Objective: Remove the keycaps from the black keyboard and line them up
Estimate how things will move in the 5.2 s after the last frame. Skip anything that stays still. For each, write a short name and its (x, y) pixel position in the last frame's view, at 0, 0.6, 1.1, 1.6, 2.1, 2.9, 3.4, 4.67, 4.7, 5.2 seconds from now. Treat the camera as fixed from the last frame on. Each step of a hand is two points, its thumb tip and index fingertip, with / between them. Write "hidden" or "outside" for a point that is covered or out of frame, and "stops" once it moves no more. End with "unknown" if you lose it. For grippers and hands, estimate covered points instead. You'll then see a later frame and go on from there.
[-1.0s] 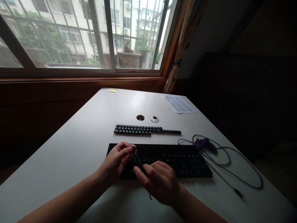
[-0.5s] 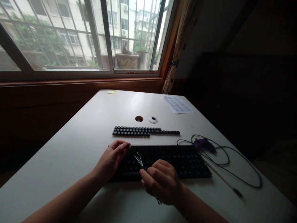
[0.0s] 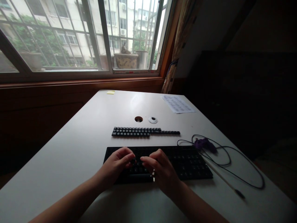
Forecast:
wire keycap puller: (153, 173) (151, 173) (157, 158) (162, 146) (159, 143) (159, 144) (157, 143) (157, 142) (157, 142) (173, 135)
black keycap: (133, 160) (138, 163) (140, 163) (152, 142) (153, 140) (152, 137) (151, 135) stops
left hand: (135, 155)/(133, 158) (137, 158)/(134, 167) (138, 162)/(141, 163) (132, 156)/(137, 154) (131, 158)/(137, 157) (131, 159)/(137, 159) (131, 160)/(137, 160) (131, 160)/(137, 160) (131, 160)/(137, 160) (129, 159)/(135, 158)
right hand: (147, 164)/(142, 160) (139, 169)/(137, 161) (142, 168)/(139, 161) (155, 144)/(153, 141) (155, 140)/(154, 139) (158, 141)/(153, 137) (157, 141)/(152, 135) (157, 139)/(152, 133) (157, 139)/(152, 133) (168, 131)/(164, 131)

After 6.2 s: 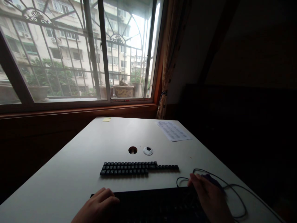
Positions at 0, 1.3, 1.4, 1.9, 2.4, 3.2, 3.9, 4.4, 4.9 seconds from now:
wire keycap puller: (195, 187) (186, 191) (185, 195) (180, 201) (173, 205) (170, 198) (149, 207) (142, 218) (142, 221)
left hand: (113, 203)/(119, 205) (111, 207)/(113, 208) (110, 207)/(113, 208) (111, 207)/(113, 208) (111, 207)/(112, 208) (110, 208)/(112, 208) (125, 219)/(126, 214) (126, 222)/(123, 207) (124, 222)/(122, 210)
right hand: (190, 177)/(189, 186) (185, 181)/(185, 190) (184, 181)/(183, 190) (170, 194)/(172, 202) (163, 200)/(170, 212) (169, 189)/(171, 198) (155, 207)/(150, 203) outside/(142, 214) outside/(141, 218)

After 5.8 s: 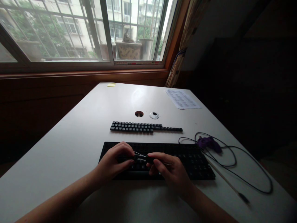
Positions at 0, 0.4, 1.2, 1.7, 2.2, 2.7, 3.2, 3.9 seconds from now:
wire keycap puller: (149, 159) (150, 157) (154, 154) (152, 155) (162, 155) (208, 152) (194, 157) (167, 166)
black keycap: (134, 155) (133, 154) (132, 151) (131, 150) (132, 152) (130, 152) (131, 154) (136, 160)
purple cloth: (209, 144) (209, 144) (209, 144) (209, 144) (209, 144) (209, 144) (205, 143) (157, 156)
left hand: (132, 160)/(133, 158) (131, 161)/(131, 158) (130, 152)/(131, 149) (130, 153)/(130, 148) (131, 156)/(131, 152) (131, 156)/(131, 153) (131, 156)/(131, 153) (135, 164)/(134, 160)
right hand: (155, 162)/(148, 156) (155, 159)/(149, 154) (156, 155)/(153, 152) (155, 159)/(151, 155) (163, 157)/(162, 158) (202, 137)/(201, 139) (205, 147)/(204, 148) (156, 159)/(151, 156)

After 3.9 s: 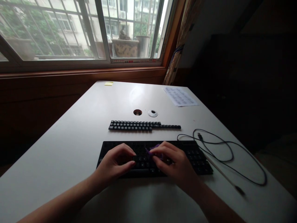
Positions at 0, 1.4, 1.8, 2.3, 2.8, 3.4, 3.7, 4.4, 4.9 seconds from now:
wire keycap puller: (166, 163) (161, 171) (163, 170) (164, 169) (164, 168) (161, 178) (162, 176) (164, 172) (160, 175)
black keycap: (135, 159) (137, 162) stops
purple cloth: (157, 154) (147, 153) (149, 152) (150, 154) (150, 152) stops
left hand: (135, 163)/(134, 159) (137, 166)/(135, 163) (138, 167)/(135, 164) (138, 170)/(136, 168) (137, 167)/(134, 163) (138, 168)/(135, 164) stops
right hand: (155, 157)/(151, 154) (148, 164)/(144, 159) (146, 168)/(139, 163) (149, 173)/(141, 169) (149, 167)/(142, 162) (146, 171)/(141, 166) (145, 170)/(141, 168) (151, 162)/(147, 158) (146, 167)/(141, 165)

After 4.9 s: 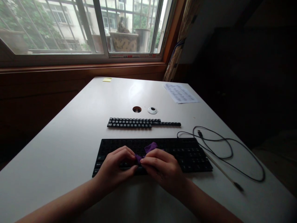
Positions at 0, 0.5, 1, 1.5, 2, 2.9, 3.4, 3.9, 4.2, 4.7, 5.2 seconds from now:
wire keycap puller: (161, 173) (158, 173) (158, 172) (160, 169) (159, 175) (189, 157) (246, 148) (248, 143) (187, 159) (158, 168) (163, 161)
black keycap: (136, 162) (138, 165) (138, 166) (138, 162) (136, 159) (132, 156) (132, 157) (134, 157) (136, 157) (139, 160) (146, 153)
purple cloth: (149, 149) (151, 149) (150, 149) (149, 149) (150, 150) (162, 147) (199, 137) (204, 146) stops
left hand: (136, 166)/(135, 164) (134, 167)/(136, 167) (135, 169)/(137, 168) (136, 165)/(136, 164) (134, 162)/(133, 161) (133, 159)/(131, 158) (132, 160)/(131, 160) (132, 161)/(134, 158) (132, 160)/(136, 157) (135, 163)/(137, 160) (135, 160)/(139, 159)
right hand: (146, 165)/(141, 163) (144, 165)/(141, 165) (145, 164)/(141, 163) (147, 161)/(142, 159) (146, 166)/(141, 164) (174, 144)/(171, 141) (227, 130)/(228, 127) (233, 129)/(237, 123) (174, 146)/(170, 142) (144, 166)/(140, 158) (151, 156)/(147, 151)

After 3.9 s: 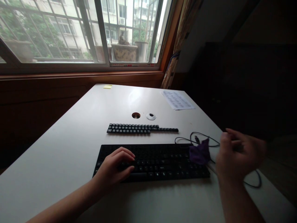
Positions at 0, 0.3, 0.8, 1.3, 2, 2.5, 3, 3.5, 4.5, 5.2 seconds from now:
wire keycap puller: (239, 149) (183, 164) (157, 174) (160, 167) (160, 136) (161, 137) (159, 141) (158, 141) (157, 140) (155, 141)
black keycap: (133, 163) (135, 163) (138, 166) (144, 159) (153, 135) (154, 135) (152, 133) (152, 132) (151, 131) hidden
left hand: (131, 166)/(133, 164) (131, 166)/(135, 163) (134, 169)/(136, 166) (134, 166)/(137, 165) (131, 166)/(136, 168) stops
right hand: (225, 135)/(228, 129) (171, 152)/(167, 147) (142, 172)/(139, 164) (149, 162)/(146, 157) (156, 136)/(155, 135) (158, 136)/(155, 133) (157, 138)/(153, 133) (157, 137)/(153, 132) (156, 136)/(152, 130) (152, 138)/(149, 131)

